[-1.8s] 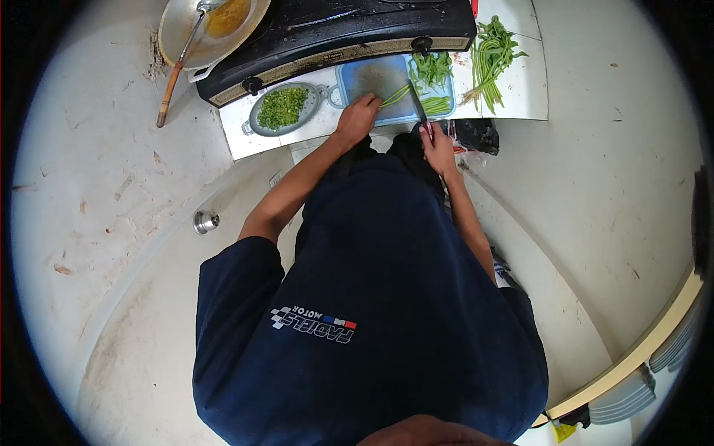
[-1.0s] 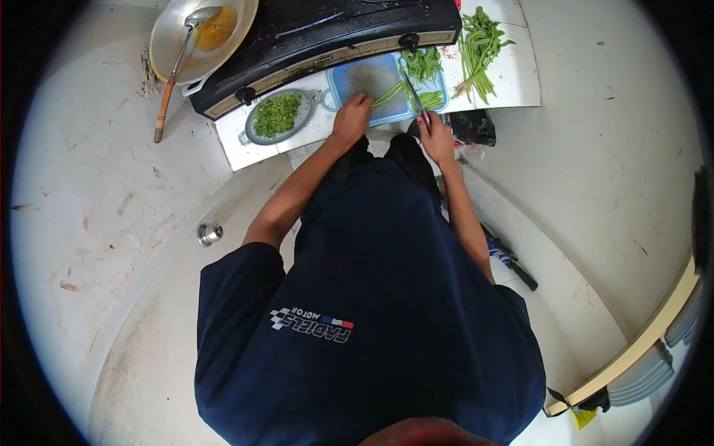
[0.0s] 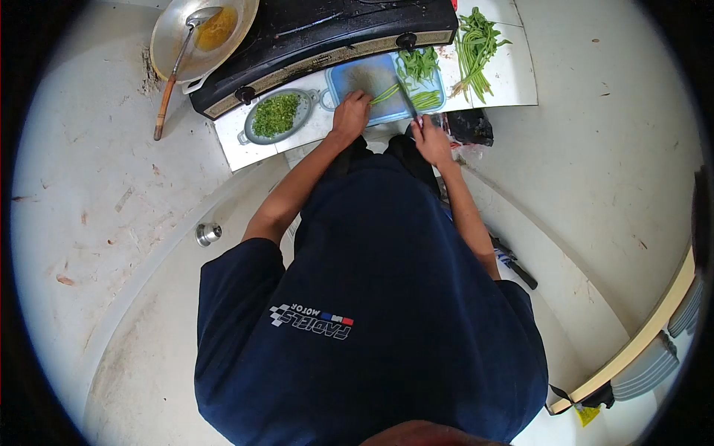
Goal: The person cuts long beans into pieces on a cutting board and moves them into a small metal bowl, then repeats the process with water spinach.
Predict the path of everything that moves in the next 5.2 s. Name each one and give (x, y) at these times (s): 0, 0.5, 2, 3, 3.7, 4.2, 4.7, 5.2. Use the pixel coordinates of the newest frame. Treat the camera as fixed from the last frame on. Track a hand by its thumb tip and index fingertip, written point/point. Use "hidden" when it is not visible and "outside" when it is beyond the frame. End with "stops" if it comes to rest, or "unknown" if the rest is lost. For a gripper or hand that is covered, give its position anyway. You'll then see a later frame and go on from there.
kitchen knife with red and black handle: (411, 105) (386, 118) (378, 107) (422, 118) (421, 120) (415, 121) stops
small bunch of water spinach stems: (374, 101) (373, 102) (370, 102) (391, 83) (379, 86) (381, 83) hidden hidden
left hand: (369, 107)/(371, 101) (368, 106)/(370, 100) (367, 105)/(369, 101) (392, 78)/(393, 76) (370, 87)/(377, 83) (381, 88)/(381, 78) (391, 99)/(396, 82) (388, 95)/(395, 83)
right hand: (413, 123)/(421, 123) (391, 136)/(402, 137) (380, 126)/(392, 126) (419, 140)/(423, 145) (420, 137)/(424, 142) (415, 138)/(420, 144) (416, 133)/(411, 147) (416, 124)/(410, 138)

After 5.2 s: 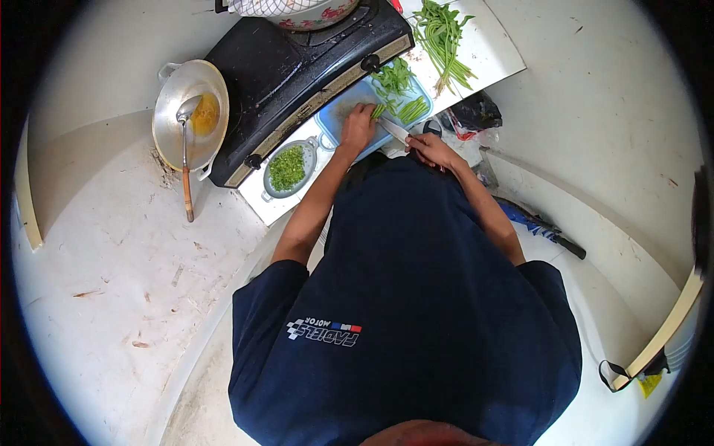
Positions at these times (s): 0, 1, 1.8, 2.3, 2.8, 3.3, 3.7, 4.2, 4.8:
kitchen knife with red and black handle: (402, 135) (447, 123) (433, 116) (412, 132) (376, 130) (367, 131) (366, 131) (370, 130) (378, 127)
cut water spinach stem segments: (378, 110) (411, 104) (401, 108) hidden hidden hidden hidden hidden hidden
left hand: (374, 121)/(376, 107) (401, 110)/(402, 102) (379, 121)/(373, 115) (366, 153)/(357, 149) (346, 143)/(338, 132) (347, 141)/(341, 133) (343, 141)/(342, 132) (344, 141)/(341, 130) (346, 143)/(336, 136)
right hand: (407, 139)/(408, 153) (454, 128)/(454, 144) (443, 122)/(450, 134) (425, 138)/(434, 136) (387, 141)/(396, 137) (375, 143)/(385, 144) (375, 142)/(383, 141) (382, 140)/(388, 137) (390, 137)/(396, 134)

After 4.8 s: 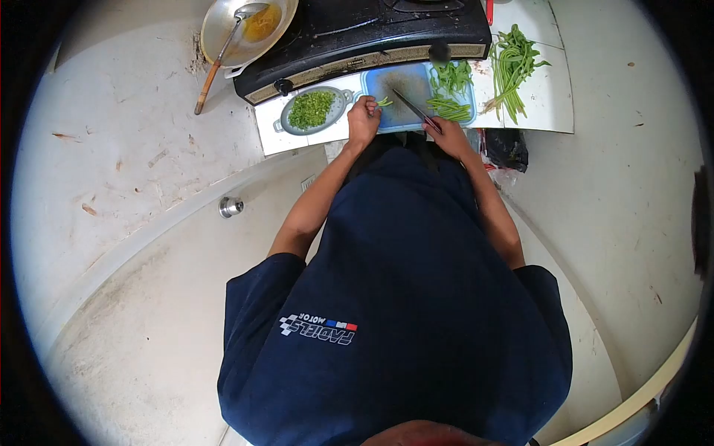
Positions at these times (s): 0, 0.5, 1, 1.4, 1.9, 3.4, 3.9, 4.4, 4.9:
left hand: (380, 111)/(374, 101) (382, 110)/(377, 102) (377, 101)/(381, 98) (380, 103)/(388, 97) (384, 106)/(386, 96) (387, 107)/(386, 100) stops

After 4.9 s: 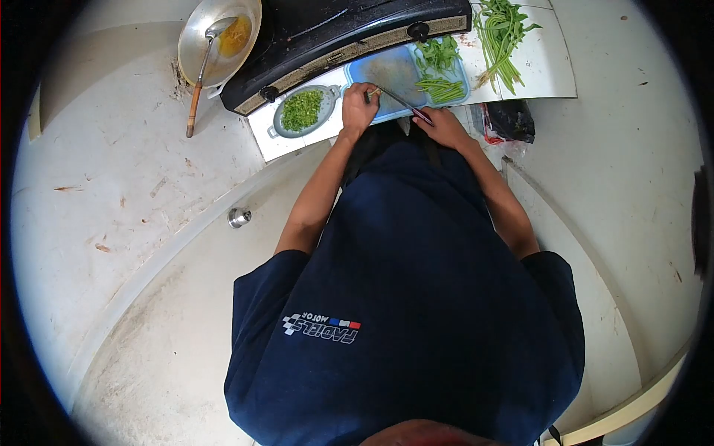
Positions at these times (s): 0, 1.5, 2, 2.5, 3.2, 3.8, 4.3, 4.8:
kitchen knife with red and black handle: (405, 104) (406, 103) (401, 105) (399, 104) (393, 105) (390, 102) stops
right hand: (415, 119)/(420, 117) (416, 118)/(420, 114) (411, 122)/(416, 117) (409, 120)/(419, 116) (397, 115)/(408, 113) stops

